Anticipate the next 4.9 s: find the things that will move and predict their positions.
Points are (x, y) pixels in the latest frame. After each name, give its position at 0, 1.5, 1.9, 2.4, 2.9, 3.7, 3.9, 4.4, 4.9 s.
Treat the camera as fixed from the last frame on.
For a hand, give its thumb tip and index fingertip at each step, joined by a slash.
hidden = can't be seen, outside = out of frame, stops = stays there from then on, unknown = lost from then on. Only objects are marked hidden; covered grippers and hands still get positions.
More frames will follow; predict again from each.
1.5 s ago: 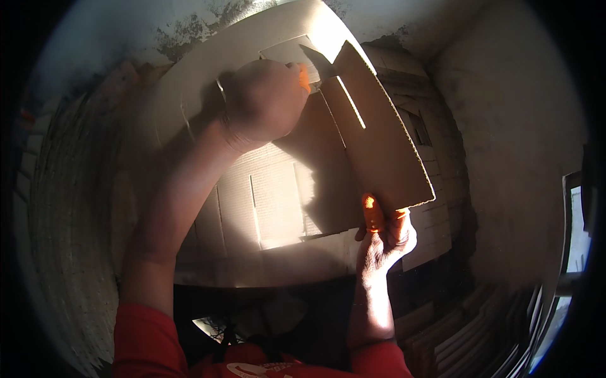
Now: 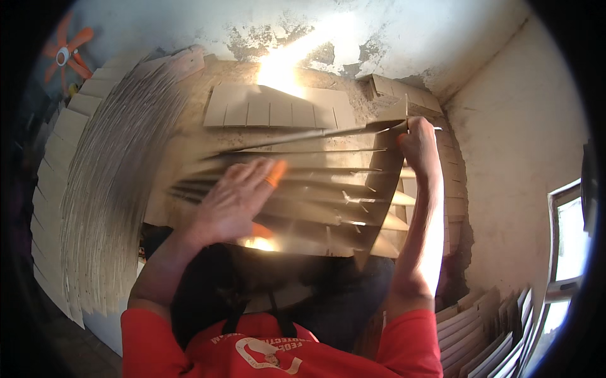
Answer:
cardboard partition grid: (298, 189) (284, 184) (291, 189) (292, 188) (301, 189) (301, 189) (301, 189) (270, 186) (268, 184)
slotted cardboard sheet: hidden (432, 218) (432, 218) (432, 218) (421, 207) (472, 160) (456, 169) (405, 179) (387, 182)
left hand: (270, 233)/(279, 161) (143, 158)/(148, 140) (172, 141)/(173, 122) (323, 165)/(322, 160) (249, 169)/(257, 150) (270, 225)/(277, 194) (306, 239)/(309, 214) (314, 228)/(313, 227) (327, 232)/(331, 219)
right hand: (406, 136)/(402, 135) (397, 227)/(398, 219) (391, 165)/(391, 153) (370, 159)/(364, 150) (404, 237)/(423, 218) (488, 193)/(498, 174) (506, 190)/(504, 167) (462, 197)/(463, 145) (450, 197)/(448, 149)

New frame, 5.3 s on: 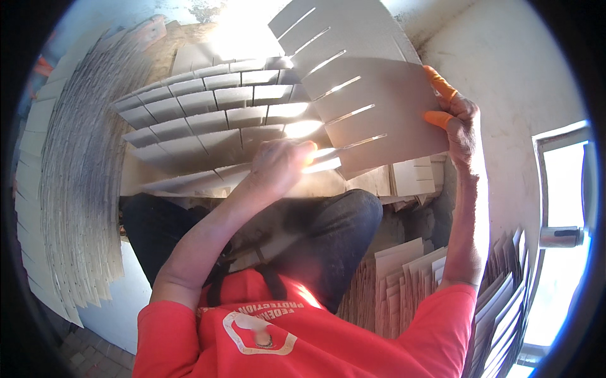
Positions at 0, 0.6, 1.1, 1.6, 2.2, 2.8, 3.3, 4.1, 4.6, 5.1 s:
cardboard partition grid: (235, 121) (226, 126) (230, 130) (230, 128) (231, 127) (236, 127) (245, 124) (269, 124) (269, 124) (228, 124)
slotted cardboard sheet: (360, 93) (349, 94) (346, 93) (341, 95) (337, 87) (312, 89) (299, 97) (317, 114) (317, 114) hidden
slotted cardboard sheet: (413, 175) (413, 175) (413, 175) (413, 175) (413, 175) (413, 175) (413, 175) (405, 148) (458, 98) (322, 92)
left hand: (308, 156)/(306, 152) (270, 102)/(275, 97) (254, 81)/(260, 80) (251, 67)/(257, 65) (249, 71)/(245, 70) (241, 66)/(247, 68) (246, 64)/(245, 64) (173, 149)/(174, 129) (189, 169)/(186, 147) (261, 175)/(261, 153)
right hand: (432, 118)/(423, 79) (420, 134)/(411, 85) (424, 136)/(415, 88) (415, 136)/(406, 95) (423, 140)/(413, 96) (378, 138)/(364, 95) (349, 155)/(320, 118) (389, 182)/(390, 167) (473, 140)/(479, 129) (406, 118)/(404, 65)

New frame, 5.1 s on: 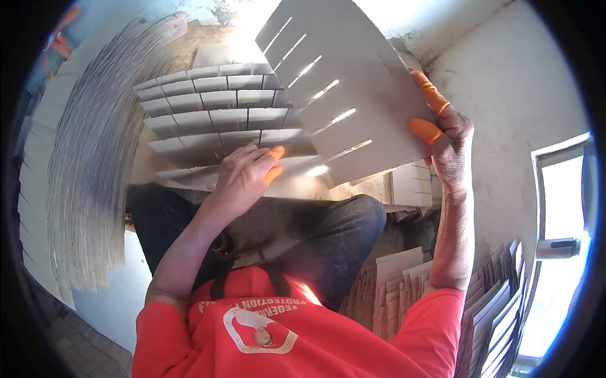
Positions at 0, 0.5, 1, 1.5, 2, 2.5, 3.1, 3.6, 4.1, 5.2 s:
cardboard partition grid: (248, 121) (246, 121) (245, 121) (244, 121) (242, 122) (242, 124) (253, 123) (260, 123) (267, 127) (284, 128)
slotted cardboard sheet: (346, 94) (340, 89) (328, 91) (329, 91) (317, 88) (315, 93) (294, 99) (286, 98) (283, 111) (293, 121)
slotted cardboard sheet: (411, 184) (411, 184) (411, 184) (411, 184) (411, 184) (411, 184) (411, 184) (411, 184) (411, 184) (408, 163)
left hand: (277, 171)/(279, 150) (281, 161)/(282, 152) (282, 161)/(283, 153) (280, 161)/(282, 154) (279, 159)/(283, 154) (239, 72)/(242, 63) (232, 79)/(236, 80) (236, 66)/(243, 64) (223, 68)/(240, 60) (186, 128)/(195, 104)
right hand: (415, 124)/(415, 77) (402, 122)/(405, 74) (389, 133)/(393, 86) (394, 138)/(399, 91) (385, 141)/(387, 94) (380, 146)/(382, 99) (343, 147)/(334, 121) (326, 160)/(316, 115) (314, 156)/(300, 133) (398, 196)/(402, 176)

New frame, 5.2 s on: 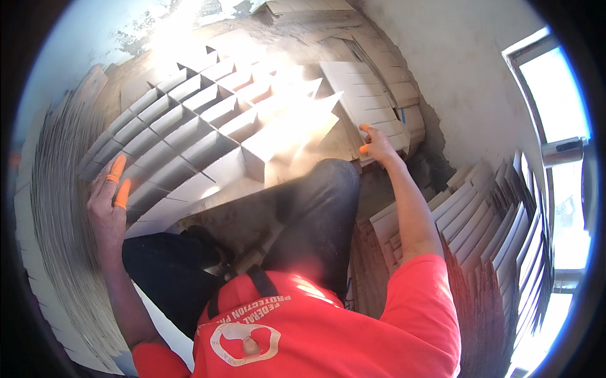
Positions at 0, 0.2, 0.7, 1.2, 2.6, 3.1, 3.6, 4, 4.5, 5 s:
cardboard partition grid: (213, 132) (213, 132) (169, 154) (165, 155) (194, 134) (199, 133) (186, 135) (146, 161) (139, 165) (139, 167)
slotted cardboard sheet: (365, 106) (386, 79) (190, 95) (156, 118) (176, 148) (176, 148) (176, 148) hidden hidden hidden
slotted cardboard sheet: hidden (344, 135) (344, 135) (344, 135) (344, 135) (356, 105) (377, 31) (49, 252) (67, 210) (77, 199)
left hand: (121, 183)/(117, 158) (118, 199)/(108, 175) (179, 204)/(170, 184) (174, 198)/(175, 191) (180, 199)/(173, 189) (174, 198)/(169, 186) (155, 213)/(139, 195) (161, 212)/(156, 205) (157, 209)/(157, 203) (156, 211)/(157, 204)
right hand: (370, 144)/(366, 122) (406, 108)/(407, 101) (317, 72)/(294, 19) (248, 94)/(219, 42) (367, 118)/(378, 89) (358, 147)/(355, 123) (419, 74)/(430, 50) (220, 112)/(184, 36) (184, 123)/(146, 69) (171, 125)/(145, 67)

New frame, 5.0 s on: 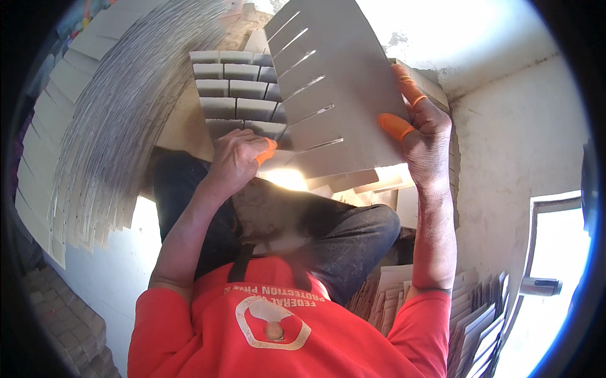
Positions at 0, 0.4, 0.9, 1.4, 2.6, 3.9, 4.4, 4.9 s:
cardboard partition grid: (268, 106) (265, 106) (262, 102) (306, 111) (341, 127) (239, 104) stops
slotted cardboard sheet: (339, 93) (319, 94) (307, 85) (281, 77) (275, 109) hidden hidden hidden
slotted cardboard sheet: (407, 206) (407, 206) hidden hidden (421, 184) (294, 95) (284, 95) (260, 91)
left hand: (263, 151)/(270, 146) (268, 150)/(273, 143) (268, 150)/(276, 146) (269, 154)/(276, 147) (260, 153)/(265, 140) (241, 154)/(242, 147) (245, 149)/(246, 143) (252, 149)/(253, 143)
right hand: (384, 117)/(394, 69) (372, 126)/(378, 78) (361, 134)/(363, 88) (318, 136)/(310, 106) (390, 211)/(406, 189) (371, 118)/(381, 74) (360, 118)/(366, 71) (335, 112)/(329, 66)

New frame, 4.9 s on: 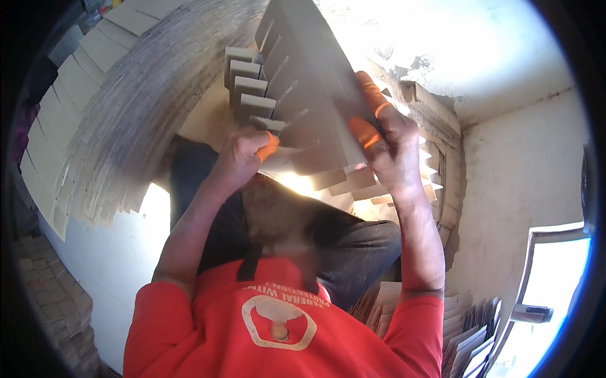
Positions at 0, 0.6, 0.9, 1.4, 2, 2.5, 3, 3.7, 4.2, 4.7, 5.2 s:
cardboard partition grid: (265, 102) (325, 121) (326, 119) (321, 119) (278, 110) (297, 28) (105, 62) (83, 61) hidden hidden hidden
slotted cardboard sheet: (312, 90) (286, 85) (276, 89) (260, 99) hidden hidden hidden hidden hidden hidden hidden
slotted cardboard sheet: hidden (422, 222) (422, 222) (422, 222) (422, 222) (422, 222) (422, 222) (432, 207) (466, 171) (333, 119) (443, 118)
left hand: (273, 149)/(275, 143) (276, 149)/(277, 145) (277, 151)/(281, 146) (284, 166)/(297, 123) (306, 104)/(319, 94) (342, 72)/(365, 49) (86, 92)/(86, 68) (155, 90)/(146, 60) (295, 148)/(293, 121) (294, 108)/(300, 111) (360, 107)/(359, 90)
right hand: (361, 123)/(362, 80) (321, 142)/(318, 102) (308, 164)/(299, 133) (371, 100)/(390, 82) (349, 141)/(350, 131) (443, 142)/(463, 120) (421, 213)/(437, 203) (403, 221)/(414, 212) (436, 213)/(441, 206) (360, 146)/(363, 150) (428, 155)/(429, 161)

